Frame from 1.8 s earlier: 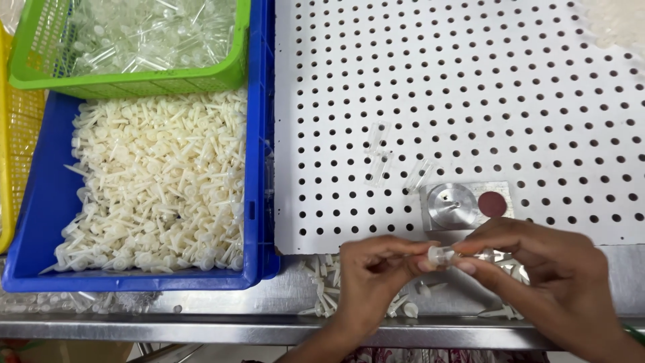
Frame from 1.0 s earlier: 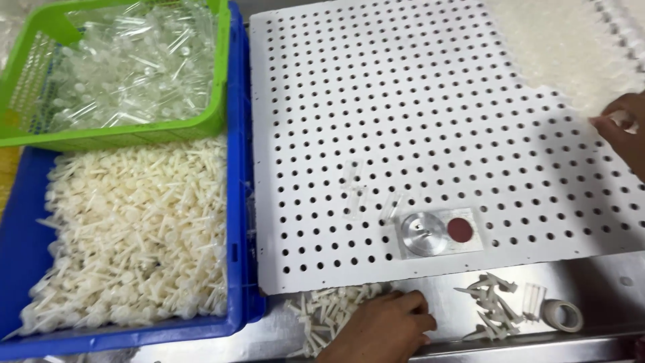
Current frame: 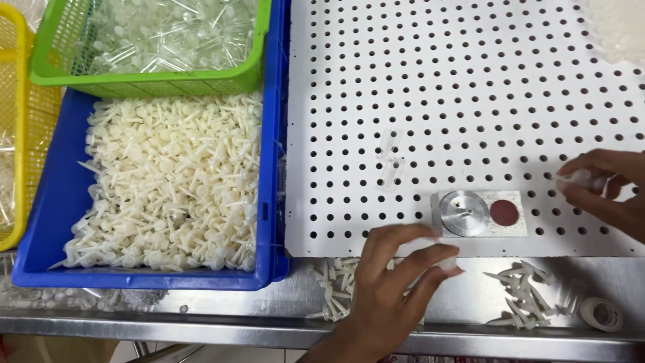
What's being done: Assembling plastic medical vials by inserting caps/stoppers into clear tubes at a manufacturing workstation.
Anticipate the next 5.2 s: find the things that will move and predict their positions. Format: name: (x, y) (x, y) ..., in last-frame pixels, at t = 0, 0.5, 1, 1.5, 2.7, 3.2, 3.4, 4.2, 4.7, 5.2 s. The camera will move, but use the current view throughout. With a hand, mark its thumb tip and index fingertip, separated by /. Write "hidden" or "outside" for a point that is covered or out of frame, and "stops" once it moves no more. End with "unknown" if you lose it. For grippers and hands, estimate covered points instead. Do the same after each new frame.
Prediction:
clear plastic tube: (579, 180) (530, 203) (513, 219) (481, 264) hidden hidden hidden hidden hidden hidden
white spiked cap: (444, 259) (428, 241) (446, 258) (452, 270) hidden hidden hidden hidden hidden hidden
clear plastic tube: (391, 174) (391, 174) (391, 174) (391, 174) (391, 174) (414, 180) (527, 157) (520, 194) (525, 196) (525, 200)
white spiked cap: hidden hidden hidden hidden hidden (432, 263) (427, 257) (407, 232) (410, 241) (431, 261)
left hand: (453, 273)/(451, 248) (426, 243)/(441, 232) (436, 264)/(445, 244) (440, 270)/(448, 264) (444, 293)/(449, 275) (437, 271)/(446, 260) (439, 273)/(436, 256) (399, 229)/(410, 219) (411, 241)/(413, 233) (435, 271)/(431, 248)
right hand: (545, 192)/(541, 177) (520, 218)/(522, 197) (518, 241)/(511, 212) (497, 276)/(484, 257) (542, 166)/(526, 147) (425, 191)/(420, 171) (520, 191)/(510, 170) (547, 209)/(547, 191) (515, 207)/(519, 189) (510, 212)/(513, 197)

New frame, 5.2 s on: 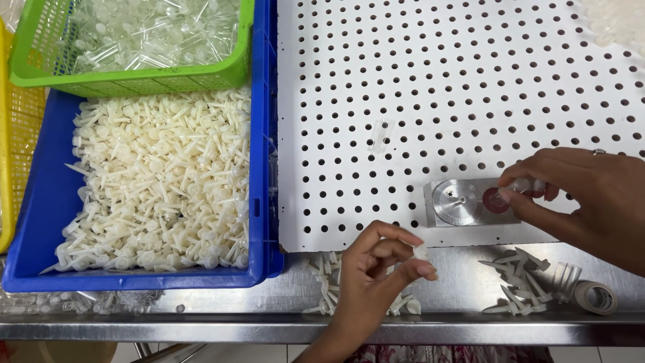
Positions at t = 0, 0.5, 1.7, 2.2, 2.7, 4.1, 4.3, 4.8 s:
clear plastic tube: (516, 190) (495, 220) (526, 185) hidden hidden hidden hidden hidden
white spiked cap: (421, 253) (419, 243) (493, 190) hidden hidden hidden hidden hidden
left hand: (425, 264)/(421, 240) (411, 251)/(414, 238) (429, 260)/(412, 220) (252, 270)/(242, 262) (183, 51)/outside (188, 48)/outside (171, 24)/outside outside
right hand: (502, 202)/(504, 186) (504, 240)/(494, 214) (586, 197)/(575, 187) unknown

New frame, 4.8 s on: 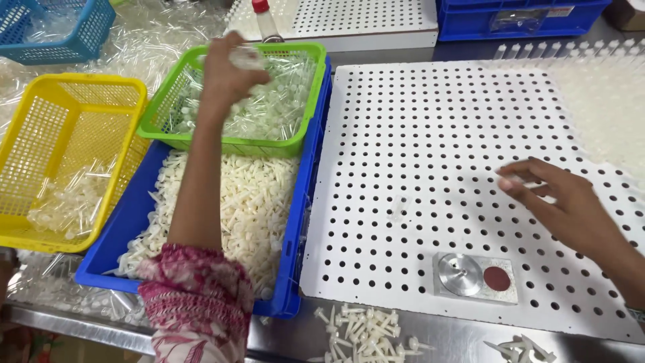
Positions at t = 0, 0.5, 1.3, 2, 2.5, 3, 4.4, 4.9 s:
handful of clear tubes: (247, 58) (405, 181) (400, 206) (400, 206) (400, 206) (400, 206) hidden hidden
handful of clear tubes: hidden hidden hidden hidden (264, 109) (281, 86) (360, 203) (360, 203)
clear plastic tube: hidden hidden hidden hidden hidden hidden (553, 228) (597, 267)
left hand: (269, 81)/(251, 47) (406, 208)/(415, 164) (275, 145)/(270, 99) (276, 146)/(271, 103) (270, 134)/(264, 103) (300, 119)/(298, 75) (420, 357)/(434, 344) (464, 317)/(473, 307)
right hand: (502, 181)/(502, 175) (457, 150)/(415, 136) (488, 131)/(422, 143) (474, 141)/(422, 153) (448, 157)/(420, 166) (425, 193)/(422, 186) (543, 247)/(545, 235) (585, 273)/(584, 262)

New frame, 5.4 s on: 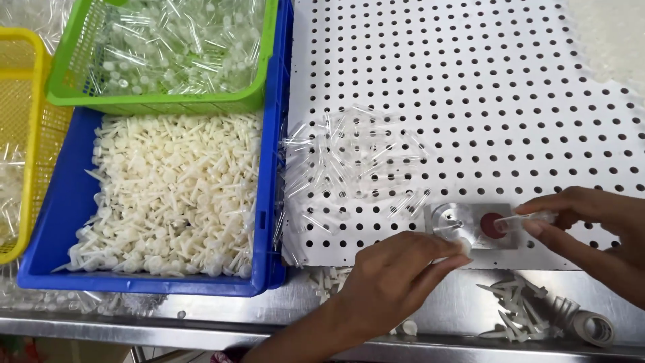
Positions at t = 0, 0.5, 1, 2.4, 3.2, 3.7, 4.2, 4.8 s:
clear plastic tube: (524, 221) (514, 223) (507, 230) (494, 264) outside hidden hidden hidden
white spiked cap: (461, 247) (445, 240) (455, 255) (459, 267) outside hidden hidden hidden
clear plastic tube: hidden hidden hidden hidden hidden hidden (450, 186) (589, 183)
left hand: (461, 267)/(452, 252) (428, 232)/(449, 234) (443, 256)/(452, 248) (444, 267)/(455, 261) (400, 325)/(420, 316) (407, 336)/(417, 321) (407, 326)/(419, 322) (427, 274)/(427, 271)
right hand: (521, 227)/(522, 214) (509, 237)/(510, 214) (496, 247)/(499, 225) (513, 279)/(503, 261) outside (588, 113)/(588, 117) (454, 203)/(445, 184) (571, 196)/(574, 183)

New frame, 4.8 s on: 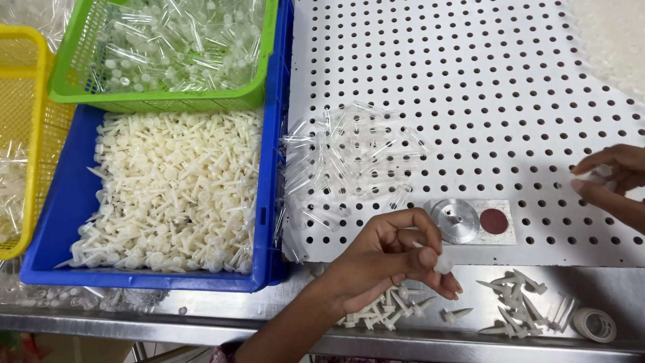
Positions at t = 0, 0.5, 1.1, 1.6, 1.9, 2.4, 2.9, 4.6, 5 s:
clear plastic tube: (595, 176) (563, 191) (514, 214) (514, 217) (504, 248) (489, 242) outside hidden hidden
white spiked cap: (439, 262) (455, 246) (459, 246) (460, 244) (462, 246) (457, 244) (628, 84) hidden hidden
clear plastic tube: hidden hidden hidden hidden hidden hidden hidden (534, 202) (511, 206)
white spiked cap: hidden (425, 305) (425, 305) (425, 305) (425, 305) (425, 305) hidden (442, 225) (438, 225)
left hand: (437, 259)/(436, 256) (458, 263)/(453, 241) (447, 247)/(457, 240) (446, 246)/(454, 240) (444, 246)/(454, 239) (449, 255)/(454, 244) (461, 311)/(475, 288) (445, 246)/(449, 216) (443, 236)/(441, 212)

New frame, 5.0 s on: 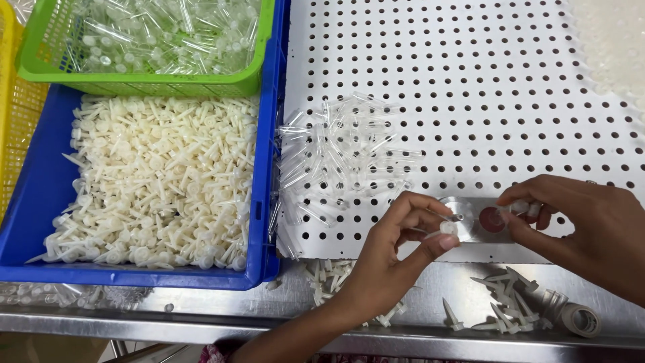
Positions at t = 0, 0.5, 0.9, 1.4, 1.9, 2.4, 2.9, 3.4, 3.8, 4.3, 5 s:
clear plastic tube: (514, 210) (509, 240) (498, 247) (491, 243) (492, 247) (496, 263) (493, 250) (500, 250) outside hidden hidden
white spiked cap: (446, 231) (457, 238) (463, 249) (458, 245) (461, 246) (469, 262) (461, 248) (476, 255) outside hidden hidden
white spiked cap: (451, 317) (451, 317) (451, 317) (451, 317) (451, 317) (451, 317) (451, 317) (451, 317) hidden hidden (442, 244)
left hand: (452, 243)/(449, 216) (445, 243)/(458, 225) (447, 250)/(460, 245) (442, 247)/(456, 240) (443, 247)/(454, 242) (451, 256)/(462, 255) (447, 252)/(457, 246) (481, 271)/(480, 249) (458, 353)/(487, 343) (453, 338)/(475, 330) (439, 265)/(445, 237)
right hand: (502, 225)/(508, 204) (522, 261)/(511, 238) (511, 263)/(498, 242) (492, 248)/(484, 228) (510, 262)/(490, 224) (524, 290)/(514, 260) (499, 266)/(488, 243) (505, 250)/(495, 246) outside (497, 147)/(500, 129) (535, 188)/(530, 172)

